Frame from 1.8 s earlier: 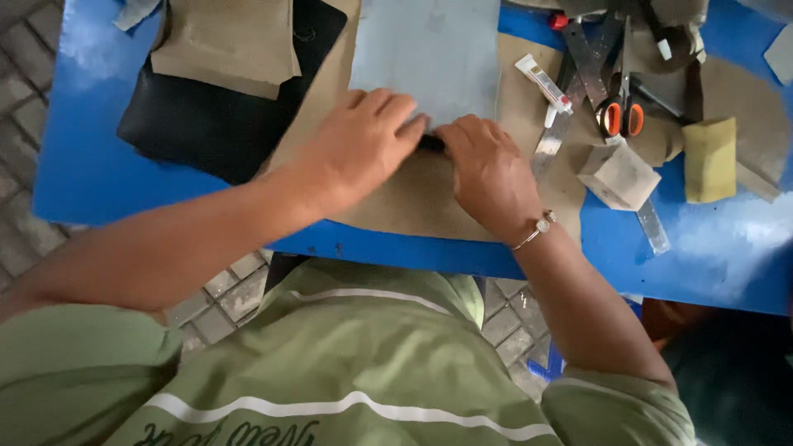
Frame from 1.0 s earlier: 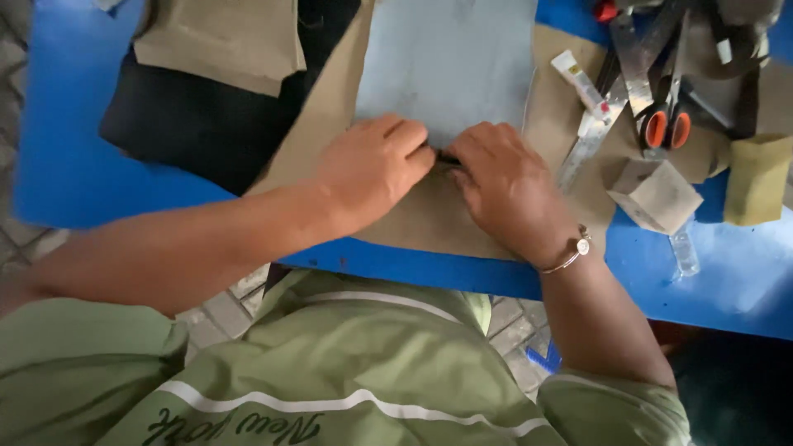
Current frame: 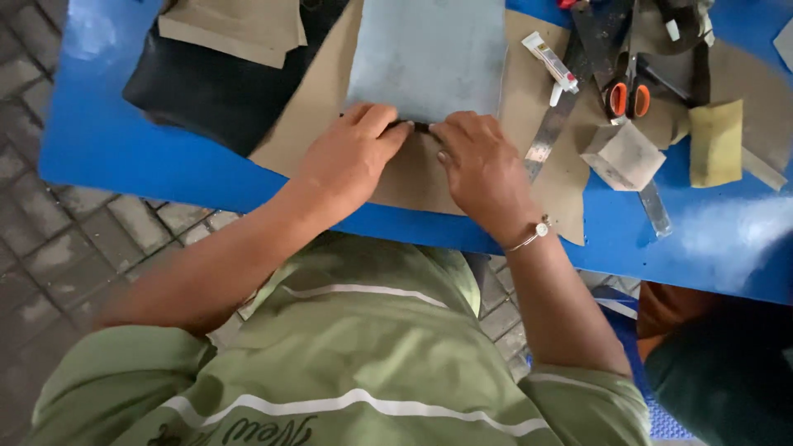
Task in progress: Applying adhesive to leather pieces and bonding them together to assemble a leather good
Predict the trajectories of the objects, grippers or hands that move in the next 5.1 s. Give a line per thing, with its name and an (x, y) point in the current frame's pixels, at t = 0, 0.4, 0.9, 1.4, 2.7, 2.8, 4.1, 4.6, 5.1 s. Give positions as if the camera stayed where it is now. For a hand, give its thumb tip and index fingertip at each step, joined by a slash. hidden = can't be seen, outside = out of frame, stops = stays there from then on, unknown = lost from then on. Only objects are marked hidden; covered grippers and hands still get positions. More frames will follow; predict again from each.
grey leather panel with black folded edge: (428, 59) (430, 38) (436, 7) (435, 3) (434, 28) (433, 31) (434, 32) (432, 37) (430, 39)
left hand: (387, 144)/(400, 136) (395, 144)/(396, 119) (384, 116)/(372, 134) (375, 115)/(372, 124) (395, 119)/(389, 125) (398, 121)/(396, 125) (400, 97)/(387, 117) (400, 105)/(389, 118) (412, 117)/(415, 122)
right hand: (439, 152)/(435, 133) (451, 139)/(450, 124) (449, 127)/(456, 128) (450, 113)/(461, 125) (440, 115)/(453, 125) (439, 119)/(451, 125) (464, 121)/(468, 112) (461, 120)/(473, 125) (458, 121)/(469, 123)

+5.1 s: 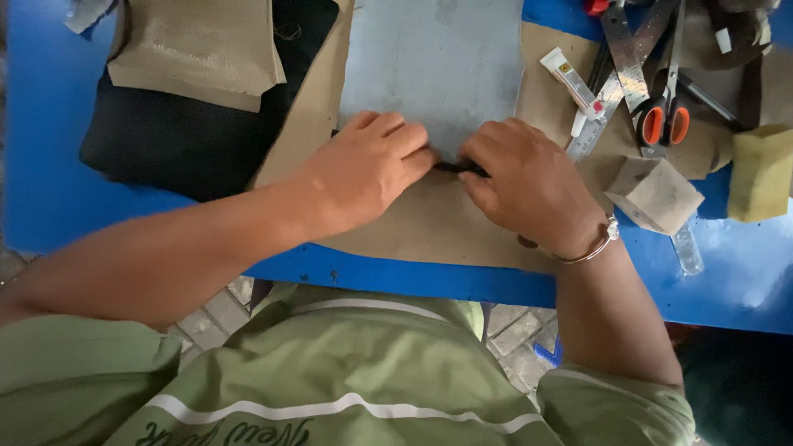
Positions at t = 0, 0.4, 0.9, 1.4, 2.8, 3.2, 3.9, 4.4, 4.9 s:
left hand: (410, 165)/(413, 168) (416, 161)/(404, 172) (421, 169)/(421, 174) (424, 173)/(437, 171) (444, 182)/(427, 188) (440, 153)/(434, 170) (446, 166)/(436, 175) (461, 153)/(437, 171) (460, 164)/(452, 169)
right hand: (463, 167)/(476, 170) (458, 163)/(479, 178) (479, 184)/(484, 169) (484, 175)/(498, 168) (480, 174)/(494, 180) (494, 171)/(510, 179) (490, 172)/(509, 184) (498, 185)/(511, 179) (494, 179)/(508, 174)

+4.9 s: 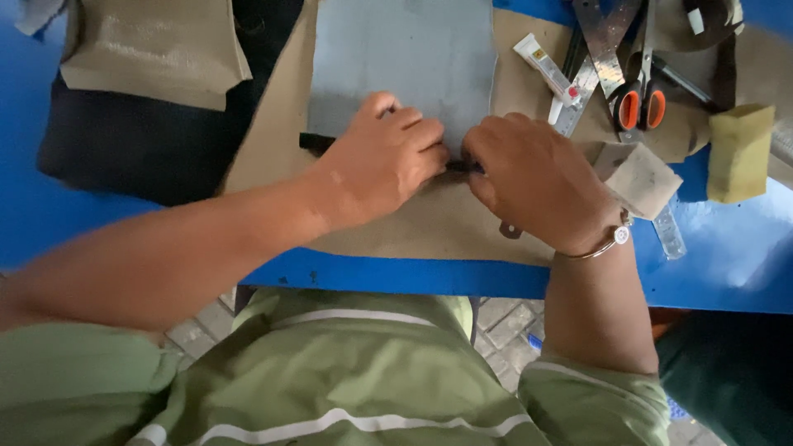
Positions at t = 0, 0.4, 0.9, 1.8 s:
left hand: (436, 157)/(428, 163) (435, 153)/(435, 159) (436, 146)/(423, 158) (410, 136)/(409, 166)
right hand: (472, 171)/(485, 166) (471, 165)/(487, 163) (481, 163)/(490, 163) (489, 163)/(482, 164)

